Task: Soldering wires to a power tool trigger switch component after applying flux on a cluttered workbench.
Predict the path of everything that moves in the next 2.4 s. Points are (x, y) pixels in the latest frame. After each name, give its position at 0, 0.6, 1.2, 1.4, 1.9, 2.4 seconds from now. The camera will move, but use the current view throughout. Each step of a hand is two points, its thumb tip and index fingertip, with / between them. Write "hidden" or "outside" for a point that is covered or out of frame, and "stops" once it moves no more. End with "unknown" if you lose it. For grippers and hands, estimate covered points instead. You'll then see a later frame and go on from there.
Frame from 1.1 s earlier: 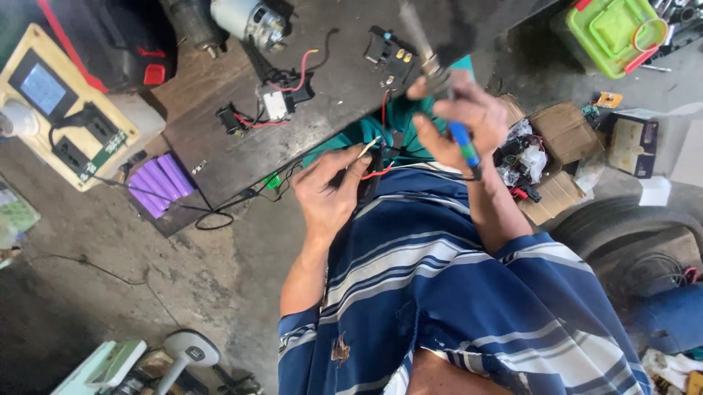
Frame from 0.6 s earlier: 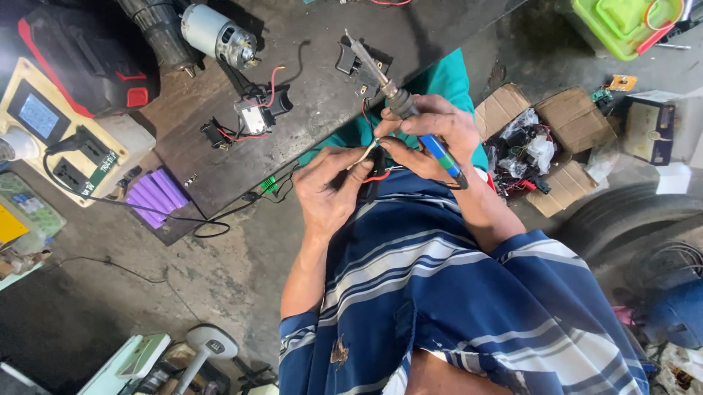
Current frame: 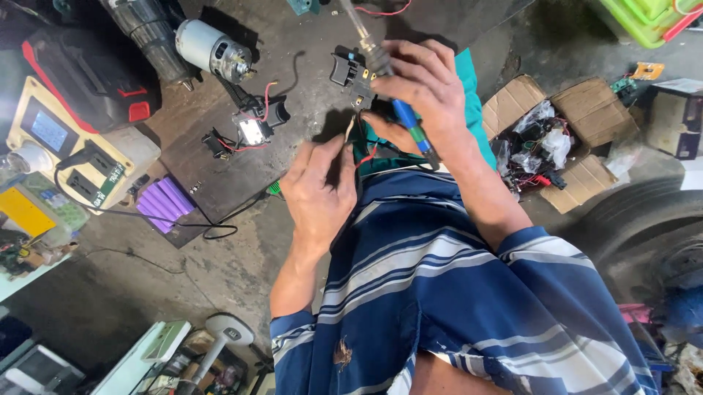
blue-handled soldering iron: (381, 68) (376, 85) (368, 86) (367, 85) (367, 85) (362, 81)
black trigger switch: (355, 76) (353, 93) (347, 96) stops
red and black wire lead with tinned tip: (348, 134) (356, 132) (351, 128) (351, 127) (351, 124) (348, 119)
left hand: (345, 148)/(344, 140) (354, 143)/(351, 147) (347, 135)/(344, 149) (347, 135)/(343, 149) (346, 131)/(343, 146) (342, 131)/(336, 145)
right hand: (358, 114)/(377, 86) (364, 120)/(373, 96) (361, 119)/(365, 98) (362, 121)/(364, 97) (361, 119)/(366, 96) (357, 109)/(359, 89)

